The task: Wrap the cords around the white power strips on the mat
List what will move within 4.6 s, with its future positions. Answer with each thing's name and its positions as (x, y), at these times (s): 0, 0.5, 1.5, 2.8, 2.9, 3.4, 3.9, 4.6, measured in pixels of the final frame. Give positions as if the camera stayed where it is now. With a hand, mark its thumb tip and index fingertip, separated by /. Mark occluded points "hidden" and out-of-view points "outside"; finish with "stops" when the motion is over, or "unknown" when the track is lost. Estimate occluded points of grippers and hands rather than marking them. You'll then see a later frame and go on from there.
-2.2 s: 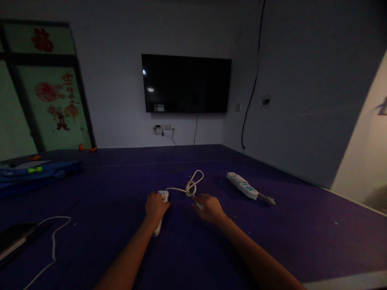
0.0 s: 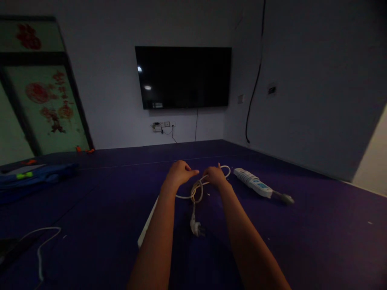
white power strip with red switch and cord: (149, 223) (152, 220) (145, 227) (142, 233) (142, 234) (146, 226) (150, 220) (142, 234)
right hand: (204, 179)/(203, 179) (198, 163)/(193, 159) (215, 128)/(207, 151) (212, 172)/(200, 159) (212, 172)/(198, 160) (217, 178)/(202, 172) (208, 177)/(198, 176) (189, 177)/(189, 160)

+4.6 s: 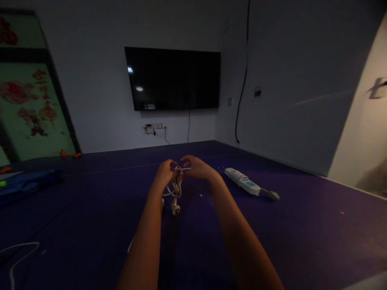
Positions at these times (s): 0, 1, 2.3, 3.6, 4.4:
white power strip with red switch and cord: (132, 241) (161, 207) (161, 212) stops
left hand: (180, 172)/(179, 166) (188, 172)/(178, 166) (177, 174)/(174, 168) (167, 159)/(165, 158) (173, 158)/(167, 158)
right hand: (180, 179)/(180, 162) (186, 181)/(180, 166) (176, 176)/(172, 168) (172, 191)/(173, 190) (180, 156)/(175, 160)

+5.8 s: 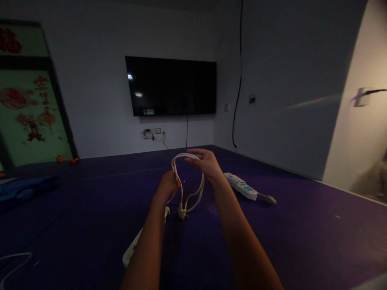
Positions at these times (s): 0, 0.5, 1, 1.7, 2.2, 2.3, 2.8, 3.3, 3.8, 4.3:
white power strip with red switch and cord: (138, 239) (124, 256) (124, 242) (120, 246) (122, 247) (122, 246) (121, 255) (115, 259) (106, 269) (114, 261)
left hand: (178, 184)/(180, 181) (175, 185)/(176, 187) (171, 174)/(173, 175) (169, 165)/(167, 173) (164, 160)/(164, 167) (162, 159)/(162, 166) (145, 161)/(147, 167) (126, 169)/(128, 173) (127, 168)/(129, 173) (148, 173)/(149, 172)
right hand: (185, 160)/(186, 152) (196, 157)/(195, 154) (197, 163)/(195, 164) unknown

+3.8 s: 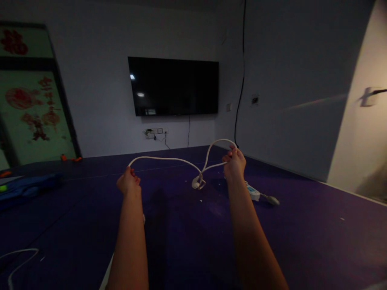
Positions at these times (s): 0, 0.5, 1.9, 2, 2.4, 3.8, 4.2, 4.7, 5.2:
white power strip with red switch and cord: (111, 266) (118, 258) (121, 254) (115, 260) (112, 267) (112, 268) (118, 258) (121, 254) (111, 271)
left hand: (130, 167)/(132, 172) (151, 172)/(152, 172) (178, 167)/(173, 169) (163, 160)/(158, 164) (140, 159)/(137, 165) (125, 151)/(120, 159) (135, 148)/(130, 156) (147, 146)/(141, 153) (144, 144)/(136, 150)
right hand: (235, 144)/(231, 148) (228, 136)/(224, 141) (236, 133)/(232, 136) (243, 135)/(238, 138) (239, 136)/(235, 141) (225, 154)/(222, 156) (222, 163)/(218, 158) (177, 174)/(178, 179) (189, 176)/(185, 178)

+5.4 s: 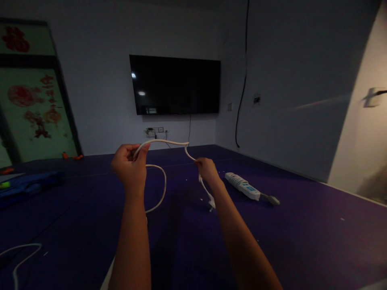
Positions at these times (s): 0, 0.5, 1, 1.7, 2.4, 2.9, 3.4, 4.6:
white power strip with red switch and cord: (111, 267) (116, 259) (117, 256) (120, 253) (127, 260) (128, 255) (135, 145) (180, 147)
left hand: (148, 143)/(141, 148) (166, 148)/(160, 152) (173, 154)/(167, 156) (182, 166)/(181, 165) (149, 223)/(135, 196) unknown
right hand: (198, 165)/(193, 166) (196, 160)/(193, 160) (205, 184)/(203, 183) (178, 174)/(169, 159) (190, 162)/(181, 157) (193, 163)/(184, 155) (201, 180)/(193, 155) (191, 142)/(191, 138)

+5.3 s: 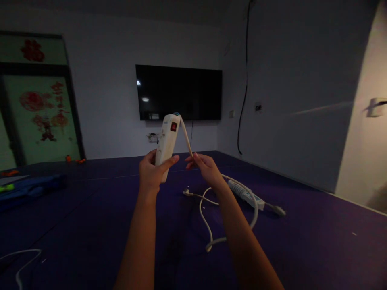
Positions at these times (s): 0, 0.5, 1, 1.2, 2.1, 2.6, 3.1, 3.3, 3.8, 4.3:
white power strip with red switch and cord: (167, 147) (170, 153) (180, 192) (180, 206) (168, 159) (168, 152) (174, 149) (180, 149) (189, 170) (187, 188)
left hand: (178, 157)/(167, 152) (169, 165)/(181, 162) (166, 217)/(182, 189) (171, 222)/(178, 201) (172, 174)/(161, 164) (171, 168)/(159, 154) (179, 168)/(169, 150) (183, 172)/(173, 151) (183, 193)/(183, 164) (172, 205)/(183, 180)
right hand: (193, 152)/(185, 162) (184, 160)/(181, 173) (188, 175)/(196, 174) (188, 173)/(200, 172) (181, 163)/(191, 171) (193, 159)/(201, 171) (199, 161)/(201, 173) (201, 164)/(202, 174) (196, 183)/(196, 175) (199, 183)/(200, 185)

